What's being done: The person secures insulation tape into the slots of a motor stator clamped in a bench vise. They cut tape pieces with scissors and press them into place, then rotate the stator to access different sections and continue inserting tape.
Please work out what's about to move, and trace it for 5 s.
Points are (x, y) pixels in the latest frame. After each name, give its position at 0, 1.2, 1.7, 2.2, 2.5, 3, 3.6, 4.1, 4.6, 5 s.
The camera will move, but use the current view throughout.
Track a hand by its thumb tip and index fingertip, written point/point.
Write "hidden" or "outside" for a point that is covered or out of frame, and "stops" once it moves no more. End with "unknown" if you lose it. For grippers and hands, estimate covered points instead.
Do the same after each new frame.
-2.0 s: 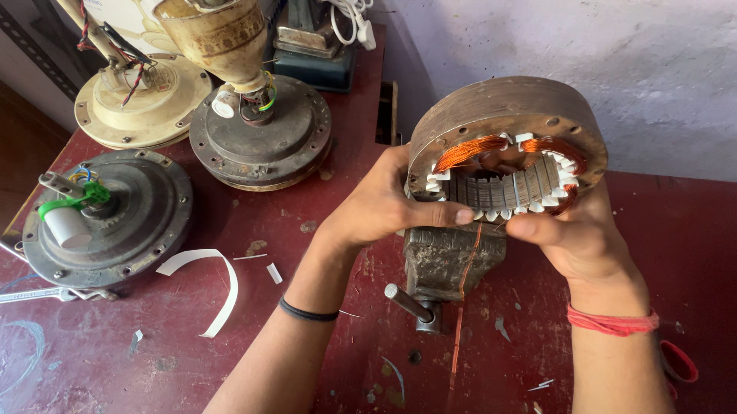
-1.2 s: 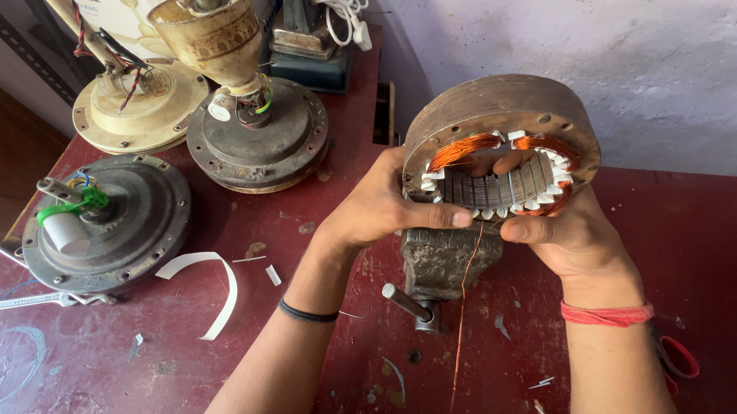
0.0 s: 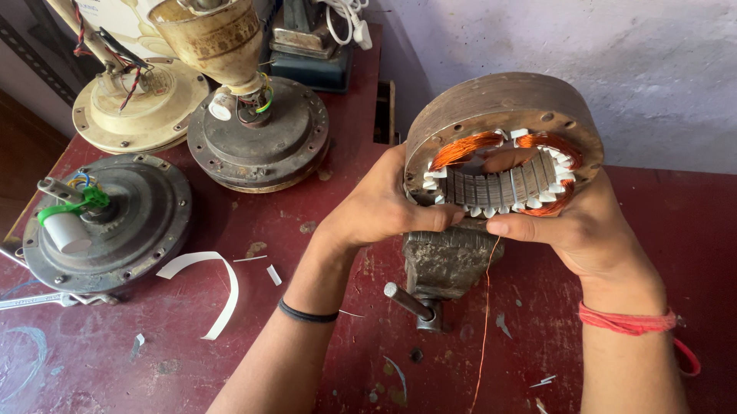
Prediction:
loose copper wire strand: (487, 308) (490, 306) (498, 306) (493, 303) (495, 295) (493, 290) (493, 326) (513, 379) (514, 398) outside
left hand: (457, 220)/(465, 155) (455, 220)/(461, 141) (450, 221)/(462, 138) (448, 219)/(458, 140) (445, 220)/(457, 141) (440, 217)/(453, 131) (453, 227)/(443, 132) (465, 239)/(468, 156) (433, 211)/(459, 151) (456, 211)/(458, 145)
right hand: (497, 227)/(510, 154) (495, 224)/(496, 153) (496, 225)/(492, 158) (493, 223)/(492, 157) (494, 225)/(486, 171) (491, 214)/(489, 165) (484, 216)/(479, 180) (490, 245)/(554, 197) (473, 225)/(488, 219) (466, 220)/(480, 240)

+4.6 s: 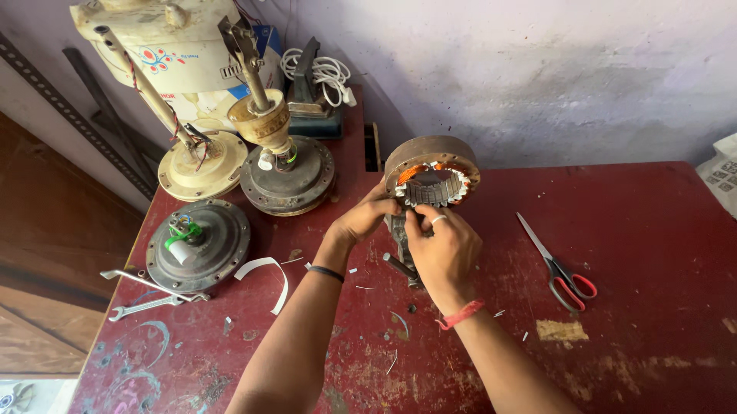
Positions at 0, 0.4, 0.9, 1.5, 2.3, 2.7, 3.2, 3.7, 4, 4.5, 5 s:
loose copper wire strand: (442, 293) (442, 300) (441, 308) (438, 297) (441, 293) (437, 275) (435, 269) (433, 264) (422, 251) stops
left hand: (398, 210)/(411, 175) (407, 209)/(410, 172) (415, 214)/(406, 170) (416, 209)/(409, 173) (407, 212)/(416, 182) (412, 215)/(419, 185) (417, 212)/(419, 175) (416, 212)/(415, 173) (417, 215)/(416, 173) (415, 210)/(415, 175) (409, 214)/(413, 171)
right hand: (410, 213)/(417, 210) (408, 212)/(417, 220) (431, 222)/(442, 219) (440, 211)/(441, 214) (441, 216)/(440, 226) (439, 212)/(439, 219) (448, 216)/(446, 227) (443, 227)/(450, 228) (428, 205)/(460, 157) (431, 213)/(440, 178) (431, 223)/(460, 203)

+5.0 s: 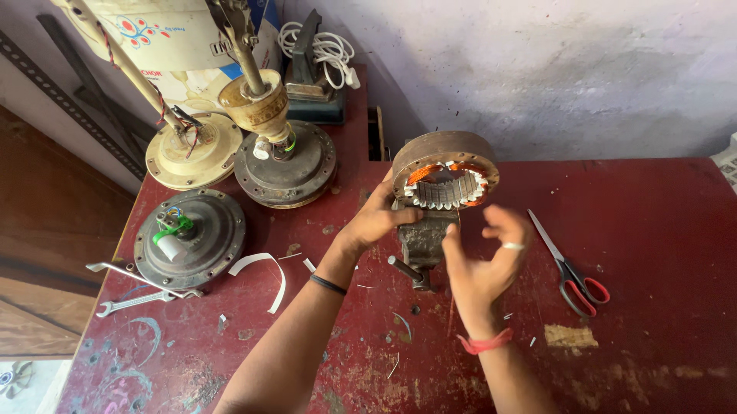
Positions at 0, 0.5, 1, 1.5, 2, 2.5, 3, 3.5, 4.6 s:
loose copper wire strand: (451, 305) (451, 305) (451, 305) (459, 317) hidden hidden hidden hidden (459, 279)
left hand: (420, 216)/(424, 168) (412, 207)/(420, 173) (420, 208)/(421, 173) (423, 211)/(391, 174) (434, 210)/(419, 220) (426, 211)/(418, 216) (429, 206)/(417, 221) (430, 218)/(413, 221) (433, 220)/(421, 161)
right hand: (445, 229)/(478, 209) (423, 215)/(433, 208) (423, 224)/(429, 218) (468, 232)/(470, 218) (468, 158)/(458, 157) (444, 152)/(433, 150) (445, 148)/(434, 150) (446, 144)/(435, 149) (443, 212)/(460, 174)

